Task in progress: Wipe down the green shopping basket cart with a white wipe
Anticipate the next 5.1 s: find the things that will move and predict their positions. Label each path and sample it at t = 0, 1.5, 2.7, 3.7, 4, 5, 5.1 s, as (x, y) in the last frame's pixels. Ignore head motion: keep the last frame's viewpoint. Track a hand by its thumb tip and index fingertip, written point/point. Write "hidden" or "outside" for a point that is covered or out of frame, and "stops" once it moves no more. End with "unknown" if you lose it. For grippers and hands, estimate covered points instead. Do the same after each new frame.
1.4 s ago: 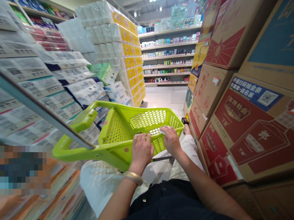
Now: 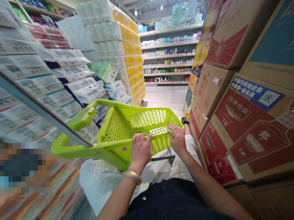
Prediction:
white wipe: (170, 130) (172, 129) (160, 132) (158, 133) (175, 129) (174, 130) (170, 131)
right hand: (173, 134)/(166, 127) (174, 134)/(168, 126) (166, 138)/(158, 131) (164, 138)/(155, 132) (177, 134)/(171, 126) (176, 134)/(170, 127) (173, 136)/(166, 128)

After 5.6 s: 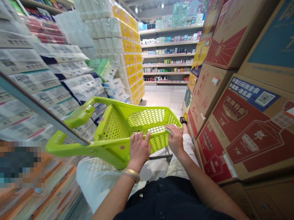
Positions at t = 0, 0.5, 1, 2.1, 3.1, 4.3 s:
white wipe: (168, 130) (168, 129) (172, 129) (171, 129) (177, 128) (167, 130)
right hand: (171, 134)/(164, 127) (171, 135)/(164, 127) (174, 134)/(168, 126) (173, 134)/(167, 126) (178, 132)/(172, 125) (170, 135)/(163, 127)

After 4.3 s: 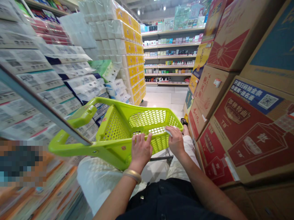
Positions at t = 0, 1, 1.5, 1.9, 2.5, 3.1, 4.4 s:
green shopping basket cart: (129, 130) (129, 130) (129, 130) (133, 129) (141, 122) (143, 122) (140, 124)
white wipe: (168, 131) (171, 131) (168, 132) (178, 129) (170, 132) (158, 133) (155, 137)
left hand: (149, 144)/(151, 134) (149, 145)/(151, 134) (151, 144)/(153, 134) (155, 144)/(157, 134) (151, 137)/(153, 130) (150, 132)/(151, 130) (149, 137)/(150, 133)
right hand: (171, 136)/(164, 128) (173, 136)/(166, 129) (171, 136)/(164, 129) (180, 133)/(174, 126) (173, 137)/(166, 129) (162, 140)/(152, 134) (161, 144)/(151, 138)

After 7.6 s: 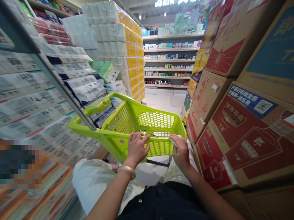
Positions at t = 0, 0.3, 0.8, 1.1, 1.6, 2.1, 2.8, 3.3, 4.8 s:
green shopping basket cart: (137, 128) (137, 127) (137, 126) (138, 122) (140, 119) (141, 121) (143, 122) stops
white wipe: (173, 141) (161, 140) (181, 141) (175, 140) (157, 144) (156, 142) (171, 137) stops
left hand: (148, 142)/(150, 137) (148, 142)/(150, 137) (146, 141)/(149, 136) (141, 133)/(145, 129) (153, 149)/(154, 134) (146, 148)/(144, 146) (148, 153)/(148, 148) (148, 154)/(148, 148) (144, 156)/(144, 145)
right hand: (175, 146)/(168, 137) (166, 145)/(156, 137) (184, 144)/(177, 137) (178, 144)/(171, 136) (161, 150)/(151, 142) (161, 145)/(152, 141) (173, 142)/(166, 134) (171, 143)/(164, 135) (172, 142)/(164, 136)

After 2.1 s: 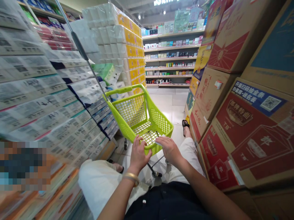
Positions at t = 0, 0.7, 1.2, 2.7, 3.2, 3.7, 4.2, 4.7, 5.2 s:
white wipe: (158, 142) (174, 137) (172, 138) (172, 138) (174, 138) (169, 141) (168, 142) (170, 141) (171, 140)
left hand: (149, 148)/(148, 146) (151, 153)/(151, 148) (151, 154)/(151, 148) (147, 156)/(147, 146) (151, 155)/(150, 145) stops
right hand: (164, 145)/(155, 141) (176, 142)/(169, 134) (174, 142)/(167, 135) (175, 142)/(167, 136) (176, 142)/(169, 135) (172, 145)/(164, 139) (170, 146)/(162, 140) (173, 146)/(165, 138) (173, 144)/(166, 137)

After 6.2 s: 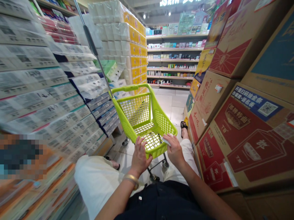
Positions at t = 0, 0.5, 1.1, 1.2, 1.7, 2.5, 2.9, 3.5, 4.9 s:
white wipe: (166, 141) (164, 142) (152, 150) (159, 144) (160, 144) (151, 153) (151, 151) (161, 145) (167, 141)
right hand: (168, 146)/(161, 138) (167, 147)/(158, 140) (158, 154)/(148, 149) (163, 149)/(154, 143) (163, 148)/(155, 142) (158, 156)/(148, 150) (159, 155)/(149, 148) (164, 150)/(155, 143) (169, 146)/(162, 139)

